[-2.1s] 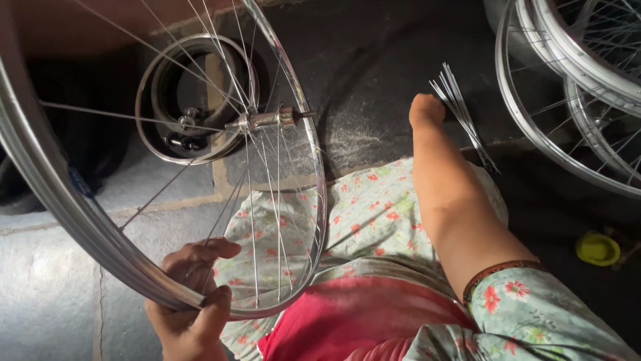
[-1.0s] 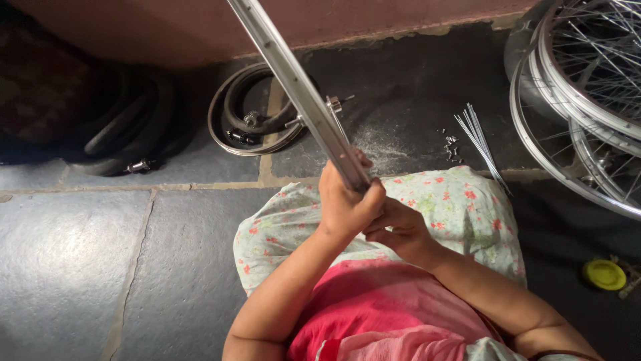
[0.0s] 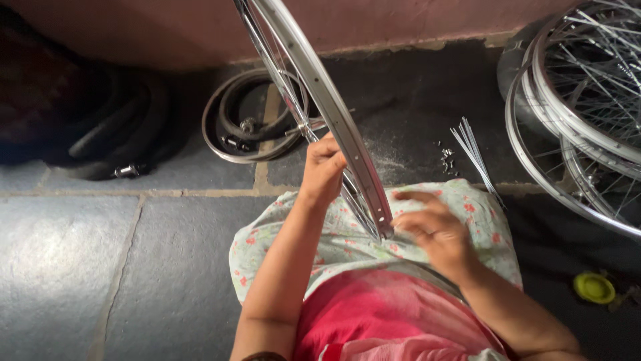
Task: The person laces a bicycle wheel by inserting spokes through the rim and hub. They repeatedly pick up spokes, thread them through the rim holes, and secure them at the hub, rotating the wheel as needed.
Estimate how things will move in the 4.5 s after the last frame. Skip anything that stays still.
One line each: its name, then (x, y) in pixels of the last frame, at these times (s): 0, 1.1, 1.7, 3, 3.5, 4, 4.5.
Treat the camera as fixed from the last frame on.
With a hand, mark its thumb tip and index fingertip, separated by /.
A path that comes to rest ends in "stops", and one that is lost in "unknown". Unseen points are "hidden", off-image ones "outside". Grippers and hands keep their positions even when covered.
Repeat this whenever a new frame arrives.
left hand: (348, 158)/(353, 158) (360, 151)/(363, 150) (358, 164)/(362, 149) (358, 179)/(364, 173) (362, 182)/(367, 174) (368, 170)/(377, 159) (364, 180)/(371, 171)
right hand: (399, 229)/(397, 223) (370, 159)/(368, 152) (369, 178)/(365, 168) (384, 203)/(400, 183) (387, 203)/(404, 183) (391, 197)/(405, 178) (382, 188)/(374, 180)

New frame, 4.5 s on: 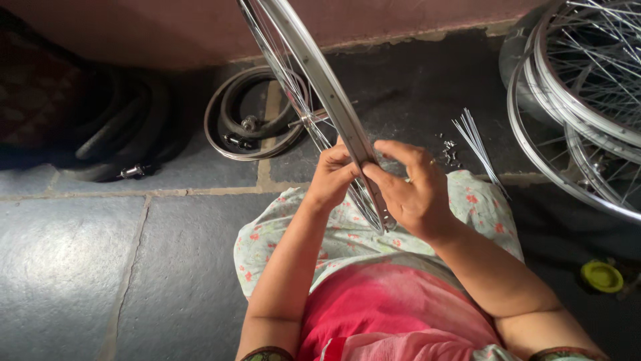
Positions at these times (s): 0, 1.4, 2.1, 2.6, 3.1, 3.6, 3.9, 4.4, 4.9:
partly laced silver bicycle wheel: (319, 116) (323, 111) (327, 111) (327, 109) (308, 98) (284, 96) (286, 107) (320, 112) (325, 109)
left hand: (362, 168)/(369, 159) (360, 169)/(365, 157) (368, 168)/(386, 167) (324, 205)/(303, 160) (284, 215)/(262, 198) (239, 182)/(200, 141) (247, 213)/(208, 174) (262, 223)/(231, 181) (265, 218)/(240, 177)
right hand: (379, 173)/(370, 164) (392, 200)/(408, 161) (383, 192)/(366, 166) (375, 188)/(366, 165) (377, 162)/(374, 151) (448, 158)/(455, 152) (485, 173)/(491, 172) (496, 178)/(502, 182) (493, 174)/(500, 177)

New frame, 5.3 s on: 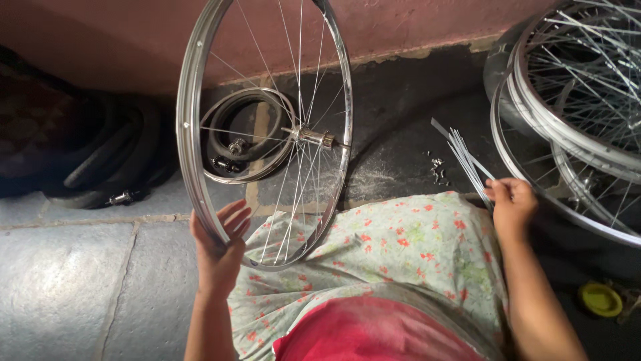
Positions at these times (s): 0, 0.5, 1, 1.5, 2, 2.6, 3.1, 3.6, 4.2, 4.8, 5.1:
partly laced silver bicycle wheel: (295, 133) (299, 128) (299, 125) (301, 123) (296, 125) (296, 125) (296, 124) (298, 124) (310, 135) (306, 142) (301, 142)
thin steel spoke: (469, 155) (401, 83) (379, 132) (387, 130) (376, 131) (375, 130) (378, 132) (347, 137) (335, 137) (278, 137) (252, 121)
left hand: (238, 242)/(202, 201) (232, 229)/(195, 185) (232, 232)/(193, 185) (234, 229)/(199, 184) (233, 229)/(197, 187) (234, 229)/(197, 187) (234, 231)/(198, 187) (239, 233)/(205, 190) (237, 210)/(237, 189) (248, 128)/(252, 133) (213, 108)/(217, 121)
right hand: (495, 179)/(497, 178) (437, 122)/(434, 116) (461, 123)/(437, 133) (470, 125)/(443, 134) (454, 125)/(431, 135) (451, 126)/(427, 134) (455, 127)/(432, 135) (409, 146)/(393, 147) (348, 144)/(347, 134) (352, 150)/(352, 143) (345, 152)/(345, 145)

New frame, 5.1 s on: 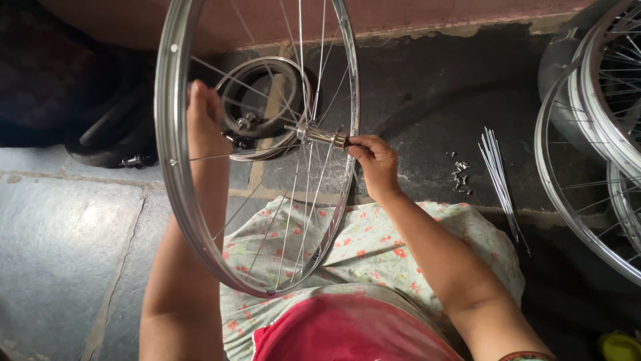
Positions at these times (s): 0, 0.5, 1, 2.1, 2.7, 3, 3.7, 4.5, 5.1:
partly laced silver bicycle wheel: (302, 131) (296, 132) (297, 132) (295, 145) (296, 141) (286, 140) (276, 127) (283, 122) (283, 149)
thin steel spoke: (245, 106) (258, 75) (258, 80) hidden hidden hidden hidden hidden hidden
left hand: (200, 89)/(206, 104) (239, 12)/(205, 27) (204, 14)/(225, 12) (221, 222)/(190, 158) (251, 264)/(249, 226) (241, 270)/(247, 252) (234, 272)/(235, 253) (253, 244)/(248, 230) (293, 226)/(314, 219)
right hand: (351, 148)/(351, 141) (345, 151)/(342, 143) (346, 150)/(342, 142) (324, 136)/(314, 131) (315, 162)/(305, 159) (369, 149)/(360, 135) (459, 157)/(454, 150) (407, 145)/(409, 148) (316, 288)/(315, 278)

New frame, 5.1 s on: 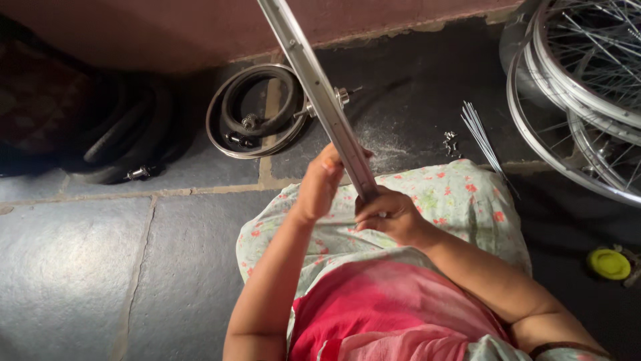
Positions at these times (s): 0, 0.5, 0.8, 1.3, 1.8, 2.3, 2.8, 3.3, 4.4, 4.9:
partly laced silver bicycle wheel: (322, 103) (338, 97) (337, 99) (329, 103) (329, 103) (327, 104) (326, 106) (322, 103) (317, 105) (322, 104)
small metal spoke nipple: (384, 215) (397, 195) (406, 182) (424, 157) (381, 145) (376, 143) hidden hidden hidden hidden
left hand: (340, 164)/(358, 155) (381, 147)/(384, 143) (375, 167)/(378, 161) (371, 154)/(375, 151) (377, 142)/(381, 141) (369, 143)/(374, 141) (370, 145)/(374, 143) (371, 148)/(373, 145) (390, 183)/(372, 139) (392, 176)/(378, 143)
right hand: (358, 229)/(357, 220) (371, 223)/(371, 215) (377, 230)/(378, 223) (425, 157)/(429, 152) (384, 146)/(385, 139) (379, 147)/(378, 142) (373, 155)/(372, 148) (379, 161)/(378, 148) (380, 166)/(375, 157) (381, 170)/(375, 159)

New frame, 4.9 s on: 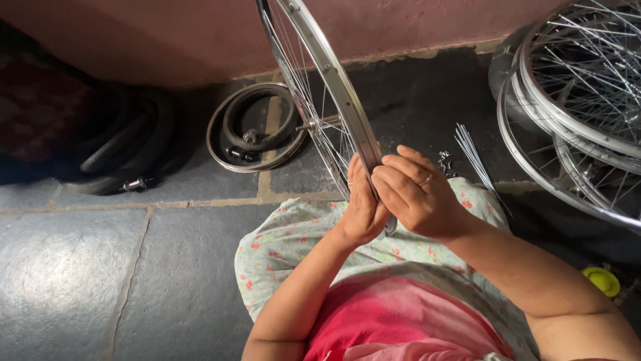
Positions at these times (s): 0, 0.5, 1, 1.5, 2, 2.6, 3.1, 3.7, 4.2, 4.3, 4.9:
left hand: (391, 193)/(379, 160) (388, 193)/(376, 163) (391, 197)/(377, 166) (390, 197)/(376, 172) (385, 199)/(373, 177) (380, 202)/(369, 182) (379, 204)/(371, 178) (380, 207)/(371, 177) (381, 207)/(372, 180) (380, 210)/(374, 182) (372, 216)/(372, 191)
right hand: (382, 187)/(376, 175) (379, 187)/(375, 177) (375, 186)/(375, 181) (380, 194)/(375, 183) (377, 194)/(373, 186) (377, 198)/(372, 188) (369, 172)/(364, 160) (364, 171)/(363, 161) (360, 139)/(355, 133) (346, 76)/(340, 70) outside

